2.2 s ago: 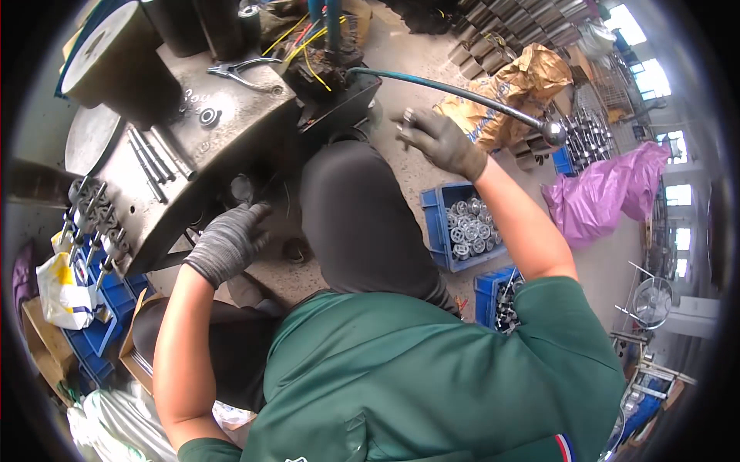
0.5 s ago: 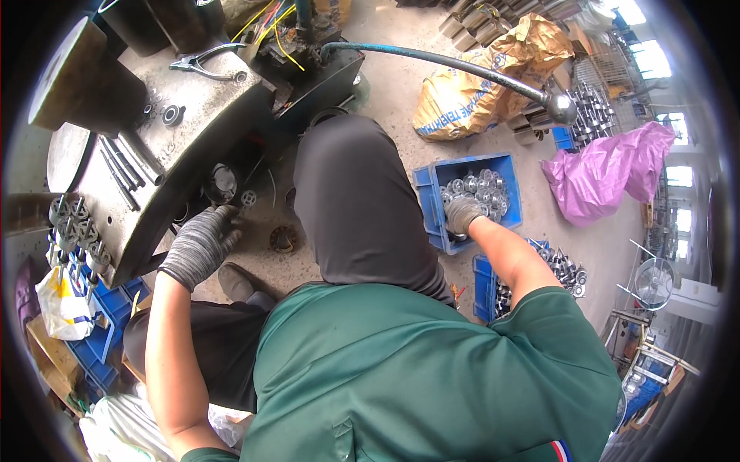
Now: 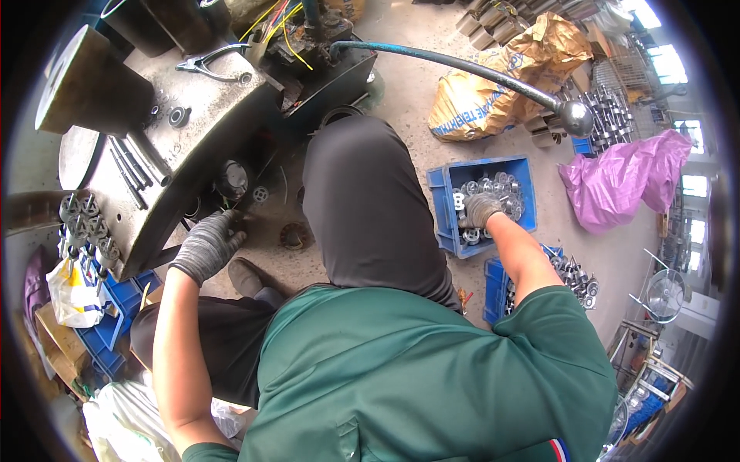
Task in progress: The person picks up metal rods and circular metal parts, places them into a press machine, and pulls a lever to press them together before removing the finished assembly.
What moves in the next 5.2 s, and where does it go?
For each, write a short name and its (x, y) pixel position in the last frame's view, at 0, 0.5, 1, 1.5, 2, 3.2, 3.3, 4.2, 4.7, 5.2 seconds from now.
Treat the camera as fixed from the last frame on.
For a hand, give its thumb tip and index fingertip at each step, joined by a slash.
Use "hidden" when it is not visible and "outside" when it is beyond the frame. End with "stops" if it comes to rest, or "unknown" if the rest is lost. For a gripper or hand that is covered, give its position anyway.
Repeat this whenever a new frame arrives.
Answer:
blue press lever with ball knob: (468, 65) (468, 65) (468, 65) (468, 65) (468, 65) (428, 53) (429, 57) outside (426, 18) (420, 58)
steel pressing sleeve: (149, 158) (149, 158) (149, 158) (149, 158) (148, 156) (130, 130) (115, 124) hidden hidden hidden
round perforated metal rotor: hidden (481, 208) (354, 165) (43, 128) hidden hidden hidden hidden hidden hidden
steel shaft with bearing: hidden hidden (399, 223) (236, 175) (229, 171) (183, 177) (145, 167) hidden hidden hidden
left hand: (240, 236)/(238, 219) (250, 238)/(248, 217) (330, 252)/(324, 212) (272, 190)/(271, 182) (266, 179)/(264, 181) (194, 181)/(187, 166) (159, 170)/(143, 154) unknown
right hand: (463, 224)/(472, 209) (473, 207)/(478, 206) (399, 191)/(352, 106) (67, 135)/(70, 70) unknown

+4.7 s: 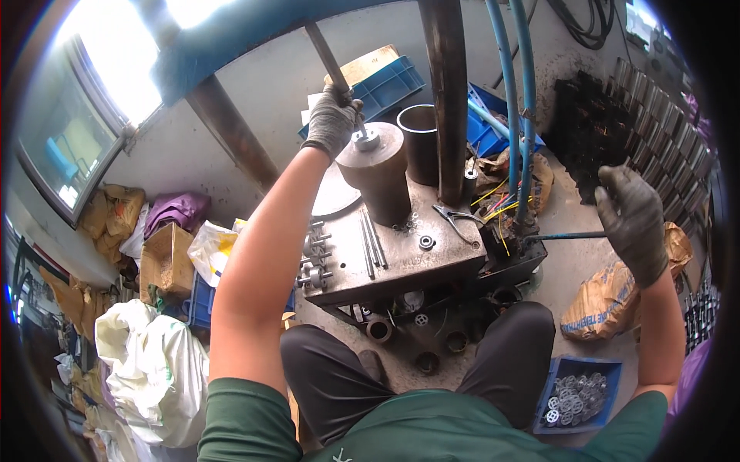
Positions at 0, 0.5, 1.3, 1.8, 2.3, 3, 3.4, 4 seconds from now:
blue press lever with ball knob: (584, 234) (569, 266) (559, 294) (560, 282) (560, 278) (537, 260) stops
steel pressing sleeve: (327, 58) (343, 59) (350, 60) (355, 66) (359, 71) (359, 70) (357, 72) (359, 77)
steel shaft with bearing: (358, 120) (362, 119) (361, 104) (364, 106) (365, 108) (365, 106) (363, 105) hidden
left hand: (357, 103)/(354, 90) (367, 107)/(360, 98) (370, 107)/(371, 107) (372, 106)/(373, 109) (373, 108)/(373, 108) (375, 112)/(373, 106) (375, 113)/(369, 106) (366, 102)/(370, 112)
right hand: (607, 193)/(605, 177) (594, 307)/(593, 281) (570, 368)/(575, 366) (584, 341)/(581, 329) (595, 318)/(594, 306) (581, 348)/(579, 332) (572, 352)/(573, 339) (572, 361)/(579, 357)

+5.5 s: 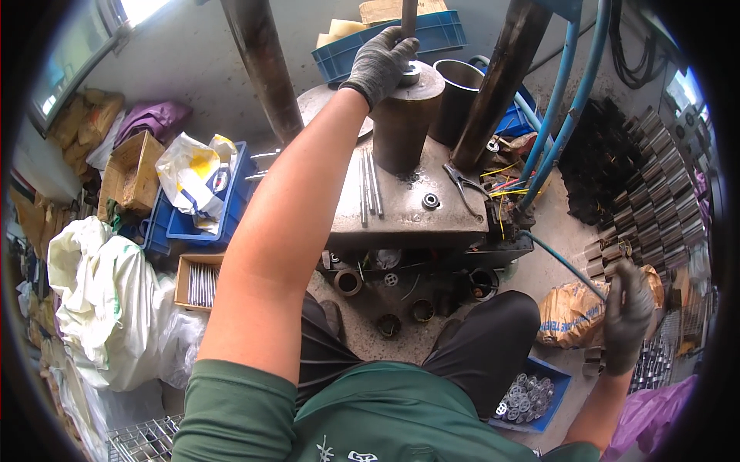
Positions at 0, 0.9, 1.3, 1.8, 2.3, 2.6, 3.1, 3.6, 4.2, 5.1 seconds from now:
blue press lever with ball knob: (572, 269) (589, 232) (569, 279) stops
steel pressing sleeve: (409, 16) (430, 62) (398, 193) (391, 200) (396, 195) stops
round perforated metal rotor: (409, 75) (413, 222) (411, 278) (394, 281) (317, 238) (294, 205) stops
steel shaft with bearing: hidden hidden (409, 265) (394, 268) (295, 223) (278, 198) stops
left hand: (418, 41)/(414, 37) (427, 86)/(425, 63) (403, 222)/(416, 243) (392, 232)/(403, 253) (276, 199)/(291, 203) (254, 189)/(262, 194) (247, 214)/(255, 211) (199, 316)/(203, 319) (236, 316)/(236, 316) (242, 317)/(236, 312)
right hand: (620, 278)/(622, 261) (629, 183)/(632, 174) (544, 343)/(564, 320) (438, 263)/(439, 253) (437, 269)/(434, 254) (433, 270)/(430, 254) (443, 267)/(440, 253) (453, 306)/(445, 293) (445, 282)/(442, 273) (442, 288)/(451, 276)

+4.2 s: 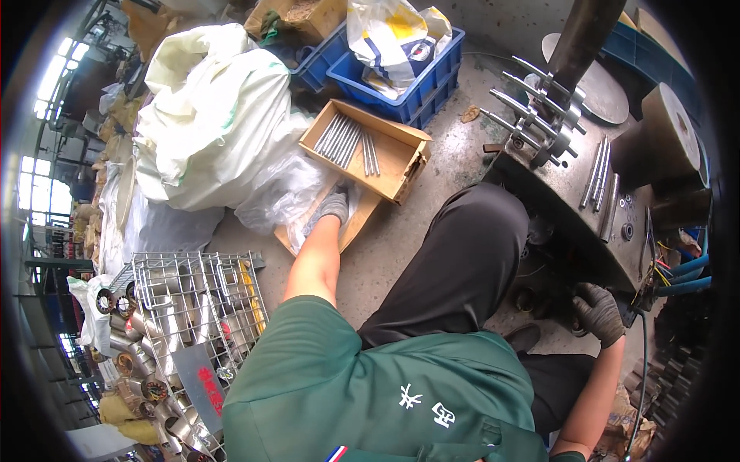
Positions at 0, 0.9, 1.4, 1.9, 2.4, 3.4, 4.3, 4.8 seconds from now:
pale plastic bearing tube: hidden hidden (333, 206) (440, 231) (613, 278) (688, 241) (616, 243) hidden
left hand: (352, 187)/(351, 186) (354, 189)/(350, 181) (339, 213)/(338, 210) (611, 269)/(614, 258) (638, 235)/(624, 247) (610, 200)/(614, 223) (617, 258)/(618, 234) (186, 64)/(211, 55)
right hand: (577, 301)/(578, 290) (565, 301)/(575, 295) (565, 295)/(568, 279) (571, 278)/(587, 242) (622, 283)/(616, 258) (686, 235)/(709, 232) (624, 243)/(624, 223) (647, 262)/(645, 239)

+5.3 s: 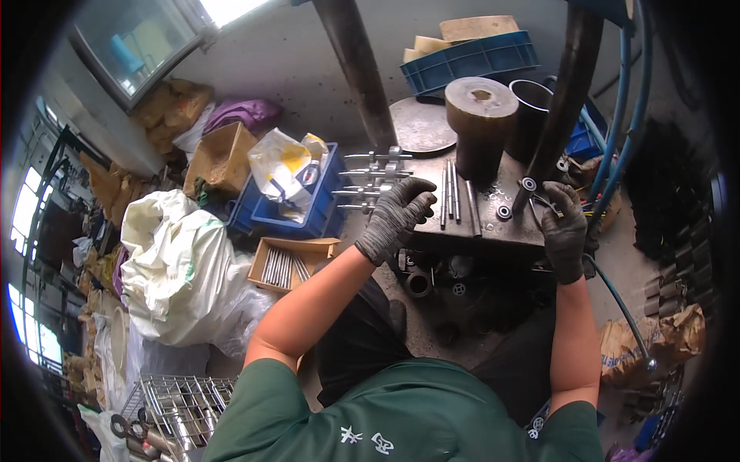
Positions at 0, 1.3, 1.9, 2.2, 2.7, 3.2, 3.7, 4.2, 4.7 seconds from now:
small ball bearing: hidden (537, 206) (513, 218) (513, 225) (512, 228) (548, 212) (584, 325) hidden hidden
steel shaft: (443, 199) (448, 213) (502, 247) (503, 247) (503, 248) (542, 218) hidden hidden hidden
left hand: (427, 197)/(431, 188) (448, 213)/(455, 213) (492, 276)/(500, 272) (491, 277)/(499, 270) (490, 274)/(496, 261) (462, 208)/(460, 190) (445, 184)/(434, 168) (436, 178)/(429, 165) (435, 180)/(430, 168)
right hand: (548, 209)/(545, 188) (542, 210)/(540, 193) (522, 225)/(518, 205) (522, 217)/(509, 212) (515, 226)/(502, 218) (541, 210)/(541, 201) (572, 337)/(578, 332) (543, 441)/(549, 439) (541, 435)/(543, 436)

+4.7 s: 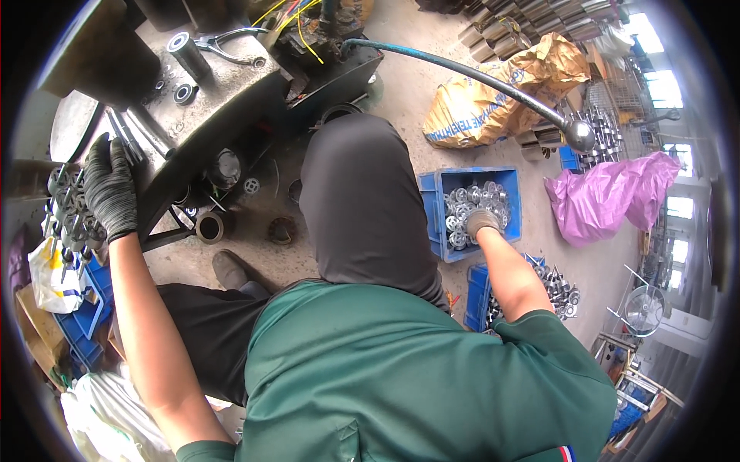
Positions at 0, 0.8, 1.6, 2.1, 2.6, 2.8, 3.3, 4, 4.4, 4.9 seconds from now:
blue press lever with ball knob: (474, 73) (474, 73) (474, 73) (474, 73) (474, 73) (474, 73) (474, 73) (445, 37) outside outside
steel pressing sleeve: (150, 132) (150, 132) (150, 132) (150, 132) (150, 132) (149, 131) (151, 131) (80, 113) hidden hidden
small ball bearing: hidden hidden hidden (250, 147) (251, 148) (249, 144) (215, 138) (113, 140) hidden hidden
steel shaft: hidden hidden hidden (250, 147) (249, 146) (247, 142) (238, 149) (99, 78) hidden hidden
round perforated metal rotor: hidden (468, 213) (326, 129) hidden hidden hidden hidden hidden hidden hidden
left hand: (115, 142)/(106, 136) (115, 145)/(107, 139) (289, 210)/(290, 166) (281, 172)/(284, 157) (282, 160)/(284, 154) (280, 156)/(283, 152) (238, 141)/(249, 140) (131, 139)/(107, 118) unknown
right hand: (467, 224)/(470, 222) (461, 215)/(481, 208) (357, 173)/(332, 73) unknown

